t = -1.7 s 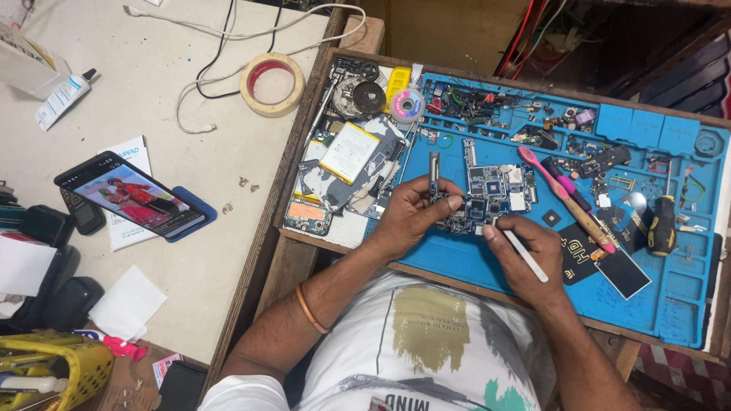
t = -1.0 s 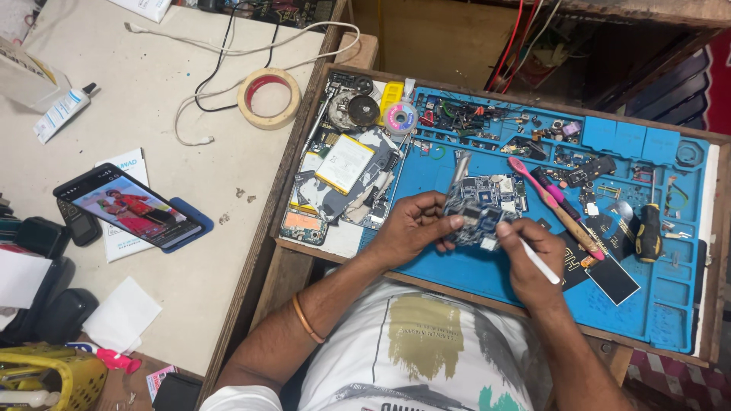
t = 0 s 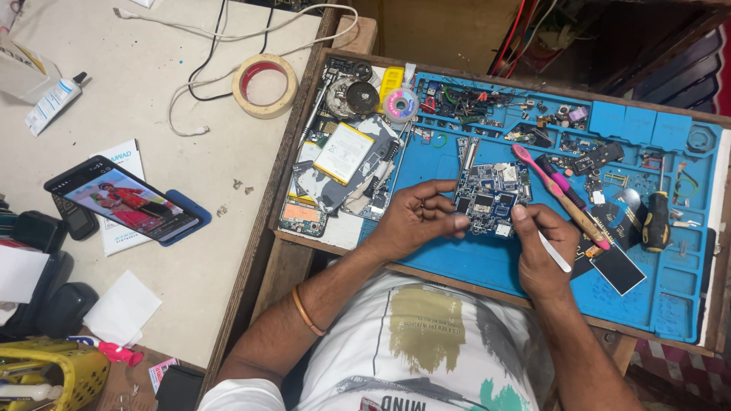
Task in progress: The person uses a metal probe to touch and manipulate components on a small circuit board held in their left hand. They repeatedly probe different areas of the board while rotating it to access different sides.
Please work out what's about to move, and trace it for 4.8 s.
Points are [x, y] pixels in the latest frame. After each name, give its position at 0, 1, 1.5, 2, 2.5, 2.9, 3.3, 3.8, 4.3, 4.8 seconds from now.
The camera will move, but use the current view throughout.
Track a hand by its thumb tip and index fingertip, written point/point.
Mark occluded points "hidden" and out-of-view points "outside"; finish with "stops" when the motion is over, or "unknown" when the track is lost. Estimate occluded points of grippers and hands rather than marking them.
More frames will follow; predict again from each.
blue phone circuit board: [485, 207] [470, 199] [456, 207] [453, 206] [459, 213] [452, 206] stops
metal tweezers (probe): [551, 249] [501, 240] [503, 243] [518, 246] [512, 243] [508, 249] [507, 250] [502, 250] stops
left hand: [457, 223]/[460, 186] [450, 206]/[451, 187] [443, 200]/[448, 188] [449, 204]/[449, 184] [455, 216]/[457, 194] [448, 206]/[447, 184] [449, 209]/[448, 185] [444, 199]/[449, 182] stops
right hand: [516, 209]/[508, 222] [487, 230]/[493, 221] [488, 236]/[492, 224] [494, 231]/[499, 227] [493, 230]/[495, 228] [485, 233]/[487, 232] [484, 234]/[486, 235] [481, 234]/[482, 232] stops

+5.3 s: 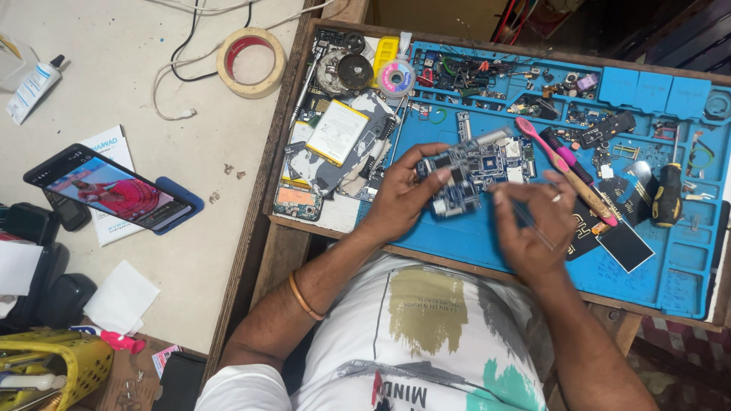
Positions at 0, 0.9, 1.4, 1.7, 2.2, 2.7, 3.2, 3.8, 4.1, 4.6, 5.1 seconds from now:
blue phone circuit board: [455, 180] [461, 191] [465, 190] [467, 189] [468, 190] [463, 188] [458, 190] [450, 181] stops
metal tweezers (probe): [525, 219] [519, 226] [532, 219] [533, 219] [529, 222] [522, 214] [508, 222] [507, 226] [509, 225] [502, 235] [507, 224]
left hand: [444, 174]/[451, 152] [467, 204]/[473, 176] [467, 203]/[472, 173] [469, 203]/[473, 172] [468, 205]/[475, 178] [461, 191]/[464, 169] [455, 187]/[459, 165] [446, 178]/[444, 157] [450, 181]/[443, 166] [453, 174]/[454, 161] [452, 174]/[447, 162]
right hand: [500, 192]/[501, 195] [492, 211]/[497, 209] [502, 201]/[510, 203] [502, 201]/[508, 201] [496, 206]/[503, 205] [494, 200]/[498, 197] [486, 202]/[490, 200] [483, 207]/[487, 207] [483, 205]/[491, 205] [471, 218]/[477, 213] [481, 203]/[488, 204]

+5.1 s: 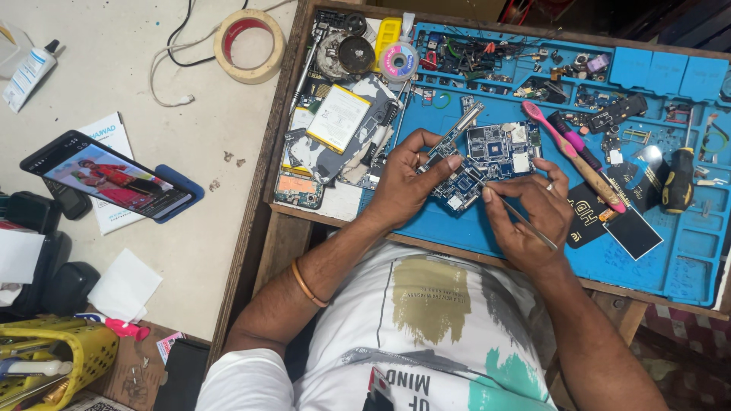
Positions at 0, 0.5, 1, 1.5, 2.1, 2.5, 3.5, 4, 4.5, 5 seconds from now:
blue phone circuit board: [452, 172] [453, 173] [454, 165] [459, 161] [502, 198] [489, 200] [467, 160] stops
metal tweezers (probe): [513, 211] [515, 218] [533, 207] [510, 213] [578, 190] [543, 199] [520, 217] [511, 211] [516, 212] [519, 211]
left hand: [457, 161]/[451, 148] [458, 162]/[454, 147] [445, 149]/[439, 141] [447, 157]/[440, 119] [438, 206]/[469, 187] [472, 204]/[477, 196] [457, 170]/[462, 147] [459, 177]/[463, 155] [464, 178]/[465, 162] [459, 176]/[461, 156]
right hand: [487, 190]/[493, 191] [482, 200]/[487, 198] [505, 183]/[512, 183] [486, 197]/[488, 191] [552, 174]/[550, 172] [519, 187]/[523, 180] [492, 195]/[498, 191] stops

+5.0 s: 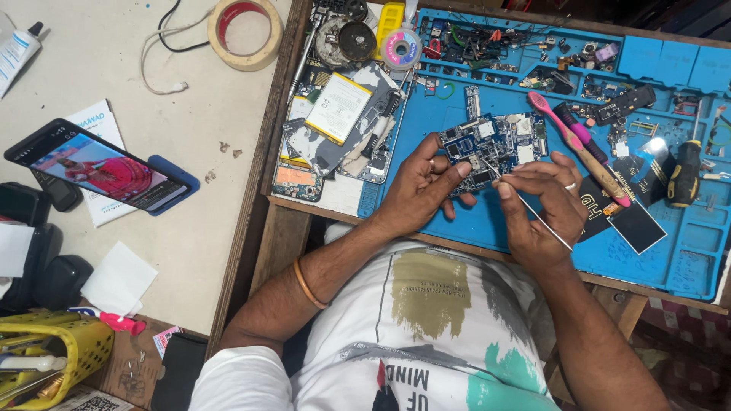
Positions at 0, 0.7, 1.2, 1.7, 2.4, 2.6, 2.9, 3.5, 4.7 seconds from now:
left hand: [465, 168]/[467, 147] [460, 164]/[461, 147] [458, 163]/[461, 142] [462, 165]/[463, 145] [466, 172]/[463, 154] [468, 174]/[462, 159] [466, 171]/[463, 157] [463, 167]/[460, 152] [477, 190]/[478, 170]
right hand: [499, 185]/[506, 182] [490, 190]/[497, 187] [495, 192]/[499, 187] [494, 190]/[503, 189] [494, 188]/[502, 190] [495, 187]/[501, 188] [495, 188]/[502, 188] [498, 191]/[505, 194] [505, 198]/[511, 196]

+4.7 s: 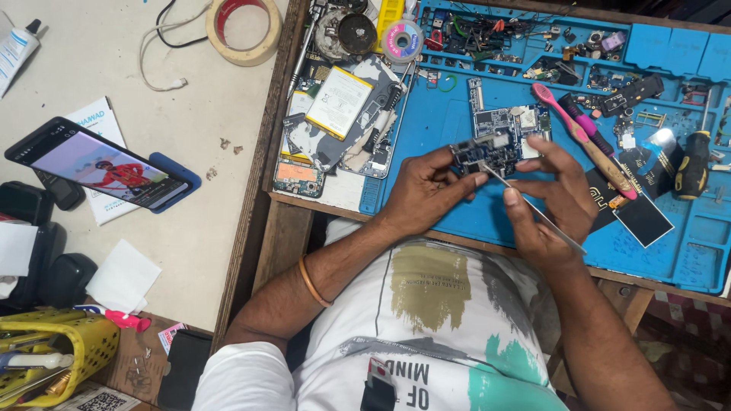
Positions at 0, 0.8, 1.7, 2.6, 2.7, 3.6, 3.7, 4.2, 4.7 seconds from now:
blue phone circuit board: [484, 153] [483, 148] [477, 151] [481, 165] [483, 163] [469, 157] [472, 163] [473, 165] [471, 159]
metal tweezers (probe): [533, 208] [552, 186] [526, 205] [530, 198] [538, 202] [523, 206] stops
left hand: [480, 182]/[482, 161] [473, 161]/[475, 135] [467, 155]/[471, 140] [474, 170]/[480, 153] [476, 171]/[478, 159] [464, 153]/[463, 136] [470, 162]/[471, 143] [471, 165]/[472, 145] [466, 158]/[465, 139]
right hand: [510, 190]/[516, 188] [530, 169]/[527, 166] [497, 180]/[505, 176] [503, 176]/[510, 173] [511, 178]/[519, 176] [497, 182]/[501, 181] stops

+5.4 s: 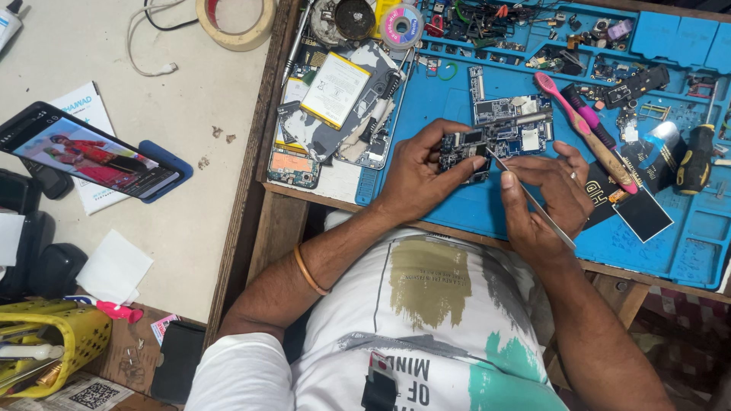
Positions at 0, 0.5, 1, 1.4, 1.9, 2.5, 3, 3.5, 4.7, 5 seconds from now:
blue phone circuit board: [472, 152] [473, 160] [473, 161] [477, 165] [477, 166] [472, 144] [467, 135] [463, 141] [447, 131] [464, 148]
metal tweezers (probe): [530, 198] [533, 204] [544, 203] [540, 208] [544, 207] [547, 198] [543, 197] [538, 198] [539, 204] [535, 200]
left hand: [477, 164]/[471, 140] [481, 172]/[481, 154] [482, 172]/[480, 158] [480, 175]/[480, 160] [481, 177]/[481, 163] [473, 156]/[467, 129] [466, 145]/[461, 116] [466, 154]/[468, 121] [448, 129]/[444, 103] [467, 146]/[456, 131]

